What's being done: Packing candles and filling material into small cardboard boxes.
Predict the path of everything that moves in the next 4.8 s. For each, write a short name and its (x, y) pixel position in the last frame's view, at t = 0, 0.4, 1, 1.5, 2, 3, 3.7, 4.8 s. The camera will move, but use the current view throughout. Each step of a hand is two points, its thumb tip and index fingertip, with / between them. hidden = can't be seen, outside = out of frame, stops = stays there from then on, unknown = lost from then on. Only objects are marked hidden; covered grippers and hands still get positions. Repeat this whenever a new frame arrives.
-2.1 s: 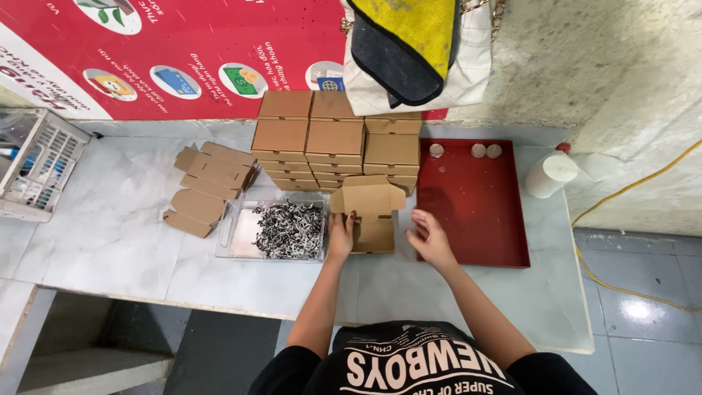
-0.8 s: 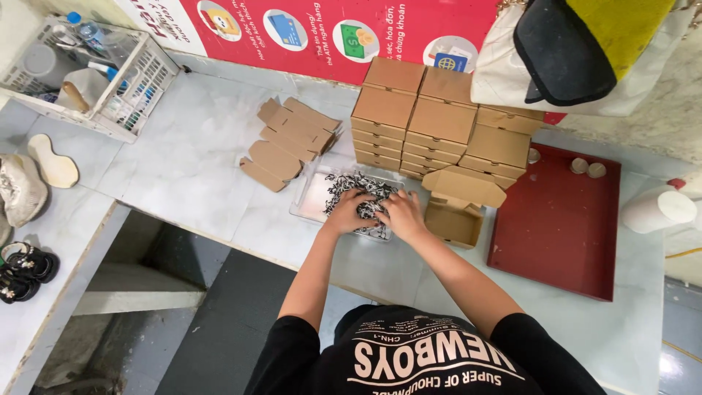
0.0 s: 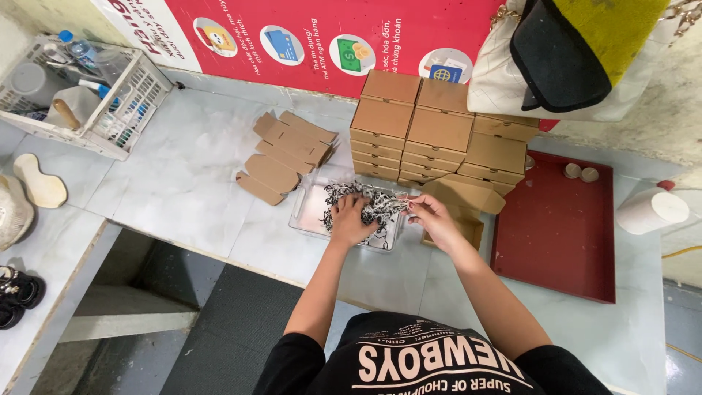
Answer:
bunch of black and white shredded paper: (399, 204) (397, 209) (377, 212) (373, 215) (399, 199) (453, 227) (454, 234) (454, 234)
left hand: (376, 225)/(369, 200) (379, 218)/(380, 213) (361, 218)/(367, 210) (370, 221)/(358, 212) (366, 225)/(362, 217) (370, 196)/(374, 197) (365, 224)/(358, 201) (360, 214)/(357, 207)
right hand: (412, 204)/(411, 206) (413, 208)/(412, 204) (386, 217)/(384, 208) (380, 215)/(382, 211) (409, 193)/(405, 196) (470, 234)/(472, 233) (404, 216)/(400, 209) (411, 192)/(409, 194)

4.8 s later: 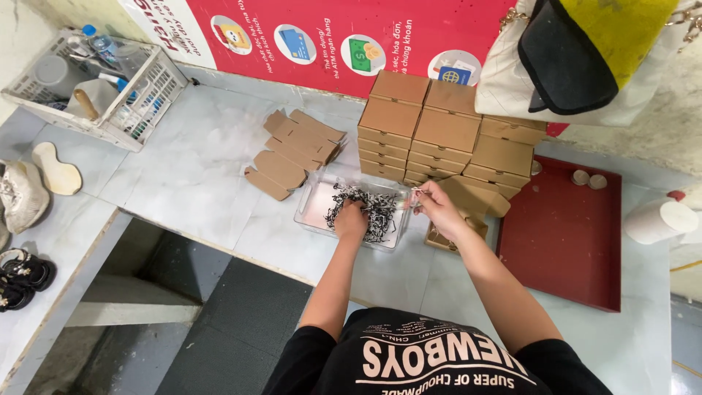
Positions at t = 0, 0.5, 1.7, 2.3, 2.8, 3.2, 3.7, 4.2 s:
bunch of black and white shredded paper: (448, 236) (448, 236) (492, 239) (468, 233) (475, 242) (473, 231) (470, 231) (466, 229)
left hand: (366, 214)/(363, 207) (365, 209)/(359, 204) (473, 251)/(478, 231) (445, 236)/(455, 221) (435, 226)/(442, 217) (458, 259)/(451, 244) (437, 249)/(449, 239) (442, 247)/(435, 216)
right hand: (417, 193)/(416, 195) (490, 213)/(491, 218) (488, 246)/(486, 237) (461, 244)/(464, 220) (479, 241)/(474, 226) (476, 250)/(468, 246) (471, 263)/(469, 248) (468, 249)/(500, 219)

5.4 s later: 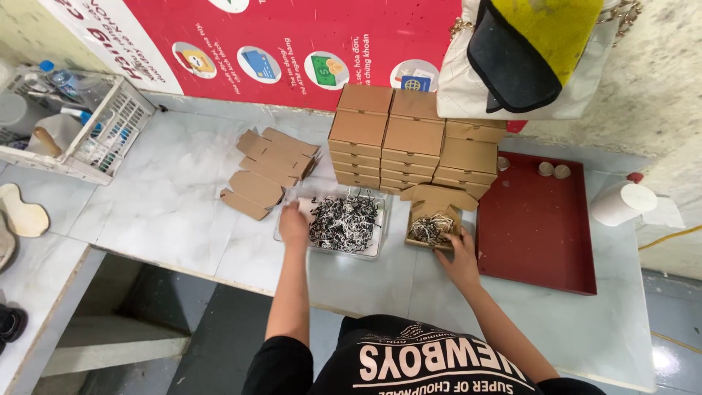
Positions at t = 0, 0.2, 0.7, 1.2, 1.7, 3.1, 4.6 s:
small clear plastic bag: hidden hidden (303, 206) (359, 203) (426, 209) (458, 225) (432, 207)
round tealight candle: (545, 169) (545, 169) (545, 169) (545, 169) (545, 169) (545, 169) (518, 180)
left hand: (298, 212)/(298, 201) (316, 220)/(304, 209) (308, 207)/(305, 207) (351, 200)/(354, 198) (418, 206)/(418, 206) (443, 223)/(446, 218) (413, 210)/(415, 204)
right hand: (436, 251)/(446, 232) (434, 251)/(445, 237) (435, 252)/(447, 236) (441, 225)/(456, 198) (448, 222)/(453, 202) (448, 240)/(454, 218) (504, 188)/(519, 185)

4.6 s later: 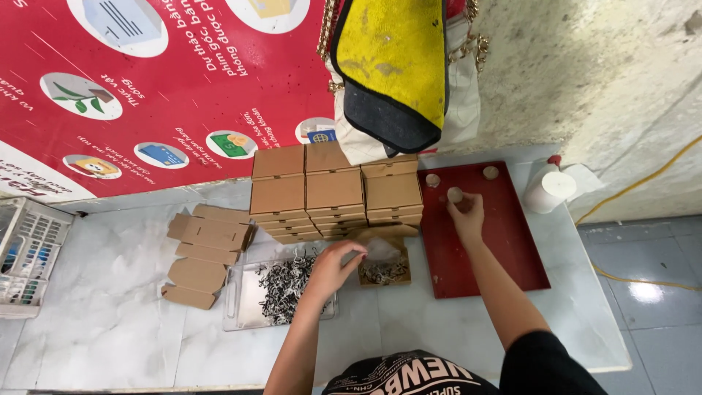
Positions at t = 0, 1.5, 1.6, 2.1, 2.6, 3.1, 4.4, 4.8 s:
bunch of black and white shredded paper: (384, 272) (384, 272) (384, 272) (384, 272) (384, 272) (385, 274) (382, 282) (382, 292)
small clear plastic bag: (380, 249) (389, 264) (388, 262) (383, 258) (377, 272) (384, 275) (375, 271) (373, 276)
round tealight candle: (455, 195) (386, 259) (386, 257) (382, 258) (375, 275) (384, 276) (374, 271) (373, 275)
left hand: (362, 258)/(363, 251) (369, 267)/(362, 261) (368, 264)/(362, 258) (363, 260)/(359, 257) (360, 276)/(346, 258) (370, 277)/(358, 265) (379, 291)/(341, 249) (377, 289)/(346, 254)
right hand: (448, 202)/(460, 195) (410, 274)/(406, 271) (412, 268)/(407, 262) (408, 262)/(406, 255) (393, 268)/(399, 255) (404, 280)/(410, 258) (418, 268)/(410, 244) (414, 274)/(410, 256)

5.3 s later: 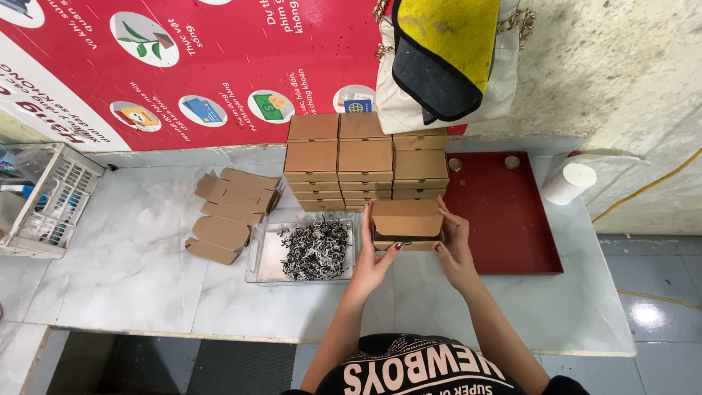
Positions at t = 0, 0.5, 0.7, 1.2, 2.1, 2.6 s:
small brown cardboard box: (407, 225) (408, 224) (410, 222) (419, 155) stops
flat unfolded cardboard box blank: (230, 214) (230, 214) (230, 214) (230, 214) (238, 210) (277, 169)
left hand: (401, 244)/(369, 204) (383, 234)/(379, 210) (386, 230)/(383, 207) (369, 189)/(363, 166) (271, 205)/(269, 205) (282, 215)/(284, 214)
right hand: (435, 240)/(441, 211) (419, 249)/(422, 228) (414, 248)/(425, 228) (428, 175)/(434, 162) (434, 178)/(440, 161) (434, 208)/(442, 188)

